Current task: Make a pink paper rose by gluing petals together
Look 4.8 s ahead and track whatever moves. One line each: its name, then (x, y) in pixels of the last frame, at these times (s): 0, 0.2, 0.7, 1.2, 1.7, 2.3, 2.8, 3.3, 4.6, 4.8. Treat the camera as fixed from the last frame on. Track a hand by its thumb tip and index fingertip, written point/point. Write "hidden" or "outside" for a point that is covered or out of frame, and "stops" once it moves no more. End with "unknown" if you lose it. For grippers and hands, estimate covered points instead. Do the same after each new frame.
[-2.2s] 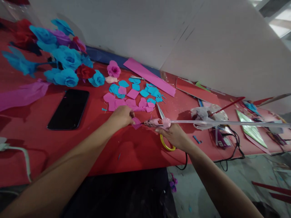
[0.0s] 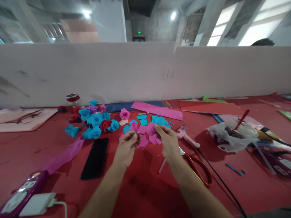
partly made pink paper rose: (134, 128) (143, 130) (145, 133) (147, 132) (146, 132) (146, 132) (147, 133) (148, 135) stops
left hand: (137, 134)/(135, 134) (144, 138)/(141, 137) (146, 139)/(143, 140) (146, 140)/(144, 139) (146, 140)/(144, 139) (146, 140)/(145, 138) stops
right hand: (155, 125)/(154, 126) (158, 125)/(155, 127) (157, 127)/(154, 129) (156, 128)/(153, 130) (155, 128)/(153, 131) stops

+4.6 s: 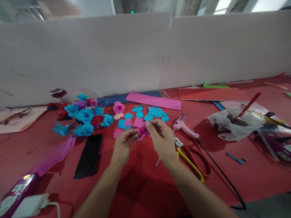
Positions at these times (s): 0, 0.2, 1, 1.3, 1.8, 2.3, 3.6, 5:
right hand: (148, 123)/(146, 127) (148, 123)/(146, 127) (149, 129)/(147, 123) (142, 130)/(141, 130) (140, 132)/(138, 129) (139, 133)/(136, 127) (139, 133)/(136, 128) (143, 129)/(142, 131)

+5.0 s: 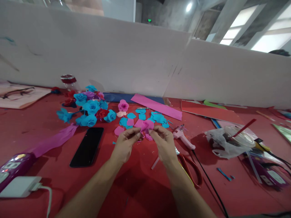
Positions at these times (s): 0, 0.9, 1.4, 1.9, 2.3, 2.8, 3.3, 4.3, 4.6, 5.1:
partly made pink paper rose: (146, 127) (147, 127) (148, 127) (148, 127) (146, 123) (141, 124) (136, 125) (132, 127) (134, 126) (138, 126)
right hand: (149, 130)/(148, 132) (151, 130)/(146, 131) (152, 135)/(144, 131) (149, 142)/(139, 137) (146, 133)/(145, 129) (144, 133)/(142, 131) (142, 135)/(139, 130) (142, 137)/(137, 134) (141, 135)/(139, 131) (143, 135)/(143, 131)

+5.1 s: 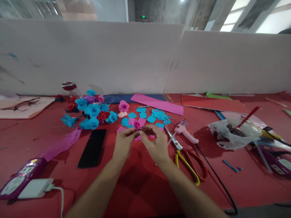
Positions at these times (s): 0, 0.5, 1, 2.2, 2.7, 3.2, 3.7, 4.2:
partly made pink paper rose: (137, 125) (138, 125) (138, 126) (140, 124) (147, 127) (140, 124) (139, 122) (141, 123)
left hand: (141, 132)/(141, 129) (143, 133)/(142, 131) (142, 133)/(140, 131) (142, 132)/(143, 130) (146, 135)/(148, 132) (143, 132)/(142, 129) (137, 129)/(138, 129) (139, 130)/(139, 126)
right hand: (142, 133)/(142, 129) (145, 131)/(142, 130) (153, 136)/(149, 144) (146, 128)/(146, 125) (143, 135)/(141, 133) (152, 128)/(151, 127) (187, 125)/(182, 125) (185, 136)/(186, 130)

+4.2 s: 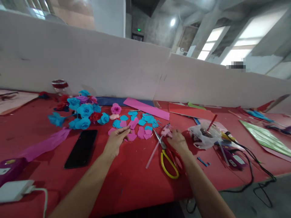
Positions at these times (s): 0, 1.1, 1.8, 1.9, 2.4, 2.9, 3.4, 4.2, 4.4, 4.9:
pink hot glue gun: (167, 132) (148, 132) (154, 131) (156, 130) (160, 133) (162, 133) (145, 129) stops
right hand: (170, 137)/(171, 132) (144, 139)/(142, 140) (156, 135)/(150, 134) (158, 142)/(153, 134) (160, 146)/(160, 139) (159, 138)/(155, 137) (143, 135)/(142, 140) (141, 136)/(143, 142) (141, 136)/(145, 144) (142, 135)/(144, 142)

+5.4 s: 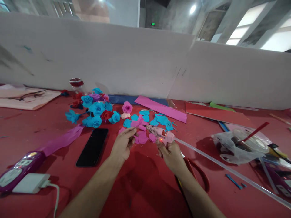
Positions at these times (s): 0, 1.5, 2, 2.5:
pink hot glue gun: (162, 134) (187, 128) (187, 137) (190, 140)
partly made pink paper rose: (139, 124) (137, 119) (124, 111) (114, 109)
left hand: (138, 130)/(136, 130) (136, 129)/(135, 127) (127, 123)/(125, 121) (119, 120)/(117, 119)
right hand: (156, 140)/(159, 150) (181, 135)/(180, 139) (187, 140)/(182, 134) (134, 136)/(133, 136)

